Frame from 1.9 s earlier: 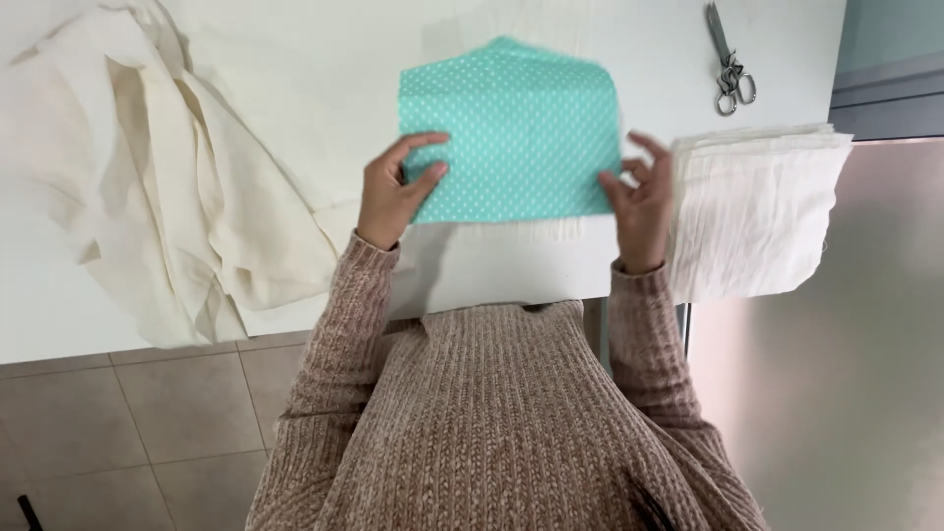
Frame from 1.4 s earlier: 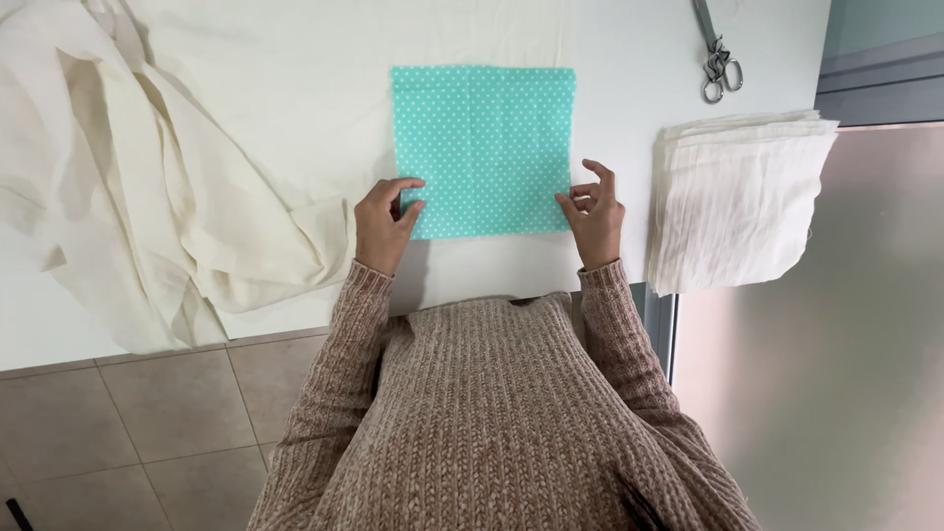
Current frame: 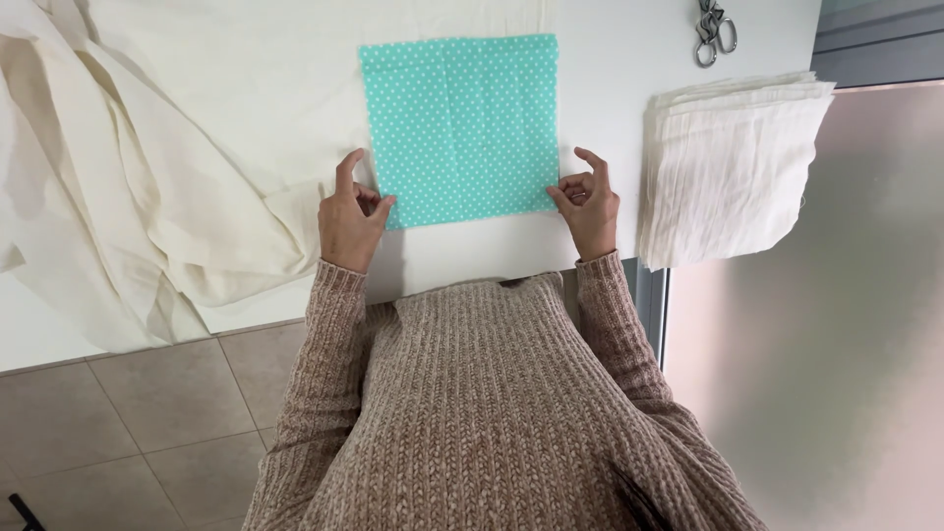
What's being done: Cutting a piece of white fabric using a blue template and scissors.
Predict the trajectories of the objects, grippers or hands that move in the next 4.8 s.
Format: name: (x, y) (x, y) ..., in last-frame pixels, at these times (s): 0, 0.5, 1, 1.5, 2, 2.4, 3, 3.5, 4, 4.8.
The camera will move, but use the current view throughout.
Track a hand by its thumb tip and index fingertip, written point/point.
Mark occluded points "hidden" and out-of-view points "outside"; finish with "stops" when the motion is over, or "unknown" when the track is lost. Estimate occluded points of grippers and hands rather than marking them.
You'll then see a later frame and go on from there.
metal scissors: (711, 22) (711, 22) (711, 22) (711, 22) (711, 22) (711, 22) (711, 22) (711, 22) (711, 22) outside
left hand: (389, 200)/(361, 150) (390, 201)/(359, 153) (392, 201)/(362, 150) (389, 201)/(361, 151) (391, 202)/(364, 151) (393, 204)/(366, 152) (393, 203)/(365, 151) (464, 99)/(450, 50) (464, 104)/(455, 50) (282, 164)/(218, 134)
right hand: (553, 189)/(581, 150) (553, 188)/(579, 152) (551, 190)/(578, 153) (552, 192)/(574, 155) (550, 192)/(572, 156) (551, 191)/(569, 159) (554, 192)/(572, 157) (400, 137)/(393, 74) (540, 48)/outside (717, 10)/outside

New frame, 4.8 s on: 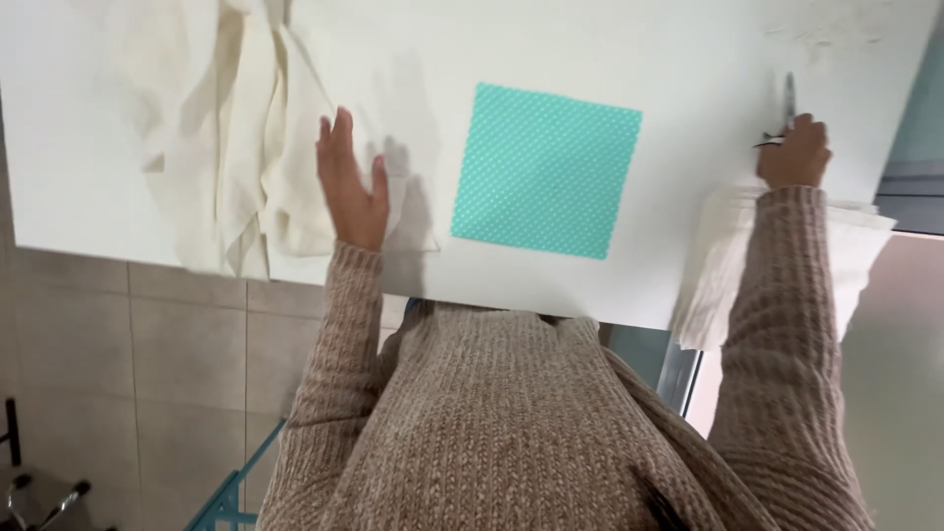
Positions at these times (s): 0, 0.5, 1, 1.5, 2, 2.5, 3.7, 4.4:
metal scissors: (788, 121) (549, 239) (435, 286) (432, 273) (434, 263) (438, 251) (444, 221) (447, 204)
left hand: (385, 152)/(349, 114) (425, 254)/(427, 233) (419, 250)/(419, 242) (412, 248)/(415, 241) (413, 252)/(416, 245) (406, 251)/(410, 248) (396, 244)/(393, 254) (394, 238)/(391, 250)
right hand: (782, 139)/(792, 131) (545, 261)/(538, 229) (407, 297)/(421, 298) (408, 281)/(416, 294) (411, 272)/(418, 289) (415, 265)/(421, 278) (422, 232)/(425, 249) (424, 217)/(428, 232)

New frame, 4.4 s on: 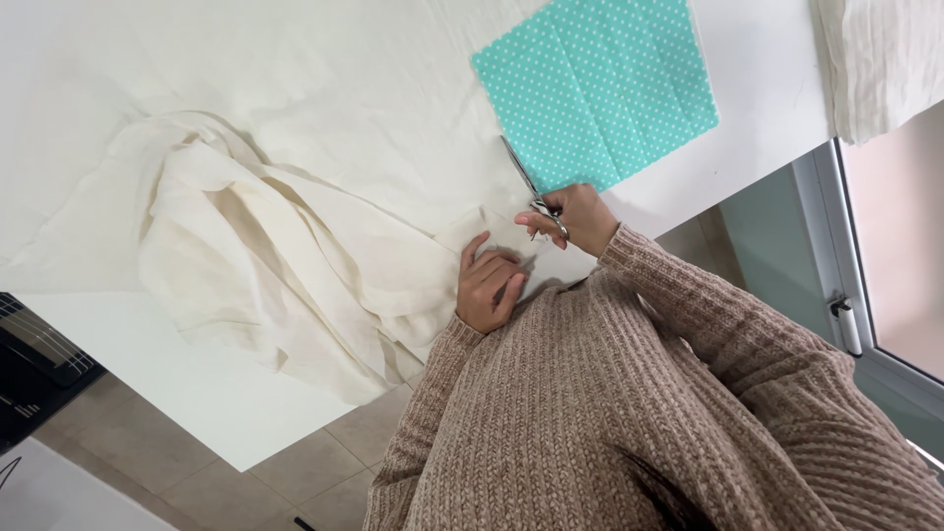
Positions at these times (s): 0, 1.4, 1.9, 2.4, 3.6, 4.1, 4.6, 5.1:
metal scissors: (535, 195) (517, 154) (510, 137) (501, 123) outside outside outside outside
left hand: (523, 270)/(523, 278) (521, 272)/(521, 278) (521, 272)/(521, 278) (520, 272)/(521, 277) (657, 175)/(650, 143) (671, 207)/(671, 183) stops
right hand: (524, 223)/(535, 232) (503, 183)/(514, 193) (496, 163)/(509, 177) (485, 149)/(500, 163) outside outside outside outside

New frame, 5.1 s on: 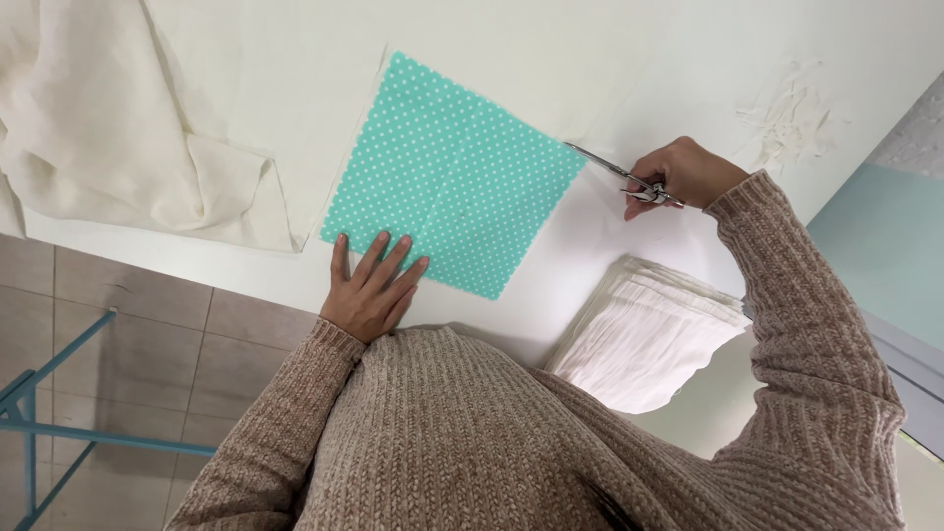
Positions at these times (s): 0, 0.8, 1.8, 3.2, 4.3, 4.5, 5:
metal scissors: (628, 177) (542, 167) (439, 150) (250, 151) (143, 134) (130, 133) (80, 120)
left hand: (415, 283)/(429, 257) (411, 283)/(424, 257) (459, 228)/(469, 186) (456, 229)/(463, 187) stops
right hand: (634, 215)/(627, 195) (617, 201)/(610, 186) (597, 190)/(590, 176) (554, 179)/(553, 158) (525, 164)/(528, 144) (516, 161)/(520, 139) (496, 152)/(501, 128)

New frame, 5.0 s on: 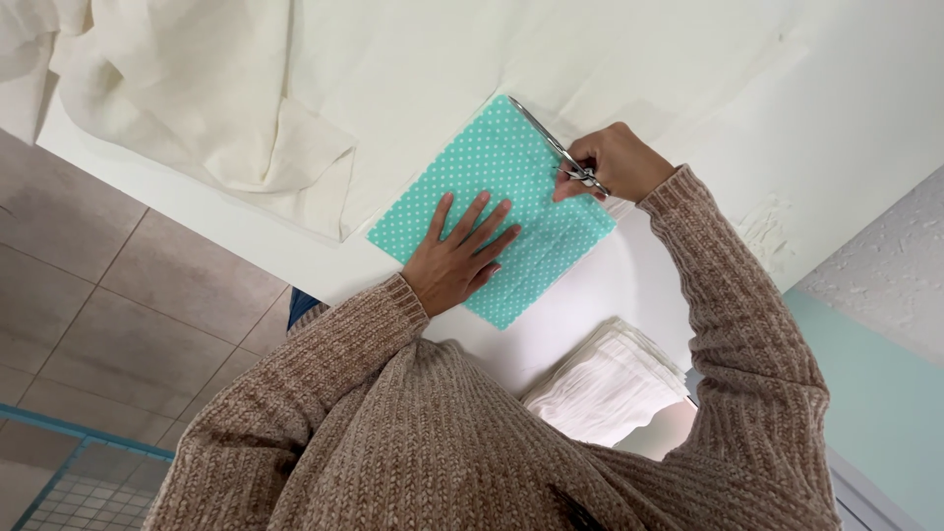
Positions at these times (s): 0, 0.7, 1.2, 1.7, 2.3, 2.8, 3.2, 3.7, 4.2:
turquoise polka-dot fabric template: (496, 207) (496, 207) (498, 206) (509, 228) (497, 315) (538, 387) (527, 276) (508, 260) (504, 265)
metal scissors: (565, 153) (558, 139) (552, 128) (660, 221) (637, 244) stops
white fabric square: hidden hidden hidden hidden (493, 281) (539, 343) (404, 242) (547, 185) (623, 413)
left hand: (499, 258)/(522, 224) (501, 259)/(524, 224) (500, 258)/(524, 224) (497, 150)/(486, 94) (479, 325)/(512, 331) (514, 411)/(516, 410) (533, 199)/(530, 181) (532, 171)/(542, 139) (517, 200)/(521, 208)
right hand: (558, 203)/(566, 183) (557, 182)/(564, 169) (546, 176)/(558, 155) (643, 248)/(674, 215) (571, 300)/(588, 279) (652, 424)/(655, 403) (631, 262)/(643, 261) (585, 284)/(605, 274) (570, 262)/(626, 237)

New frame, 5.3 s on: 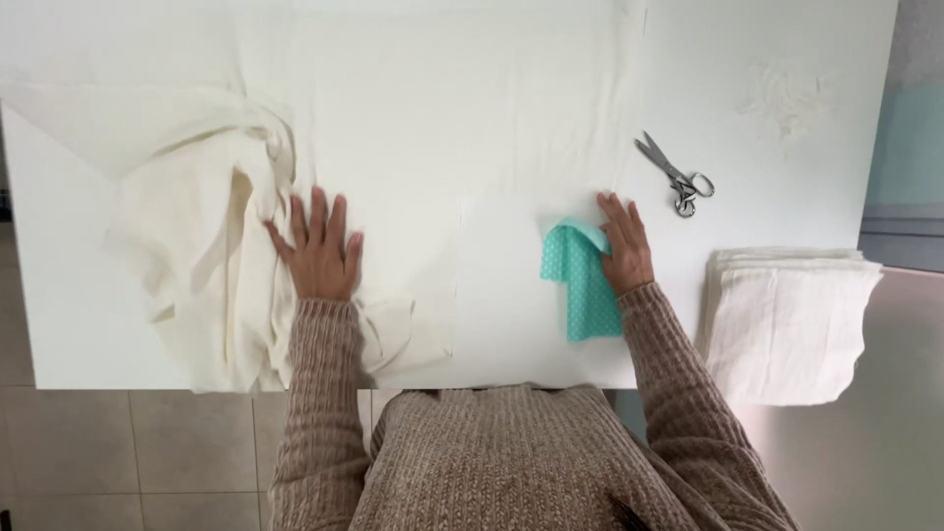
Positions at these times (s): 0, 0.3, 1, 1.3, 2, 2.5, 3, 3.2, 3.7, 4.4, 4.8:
turquoise polka-dot fabric template: (586, 277) (578, 326) (604, 242) (598, 271) (621, 239) (614, 297) (585, 292) (578, 301) (539, 220) (525, 169) (519, 164)
large white fabric sheet: (347, 184) (352, 224) (345, 197) (366, 172) (392, 140) (388, 152) (354, 149) stops
left hand: (360, 231)/(342, 194) (352, 271)/(332, 236) (428, 122)/(421, 77) (577, 57)/(621, 28) (708, 58)/(737, 21) (460, 124)/(448, 83) (467, 185)/(454, 123) (559, 314)/(586, 238) (461, 193)/(469, 178) (461, 181)/(451, 142) (461, 194)/(448, 160)
right hand: (602, 225)/(601, 227) (594, 284)/(589, 286) (608, 200)/(615, 170) (598, 245)/(604, 220) (591, 220)/(591, 198) (634, 258)/(625, 247) (600, 286)/(589, 271) (594, 315)/(585, 297) (576, 161)/(592, 151) (588, 162)/(606, 128) (585, 196)/(613, 147)

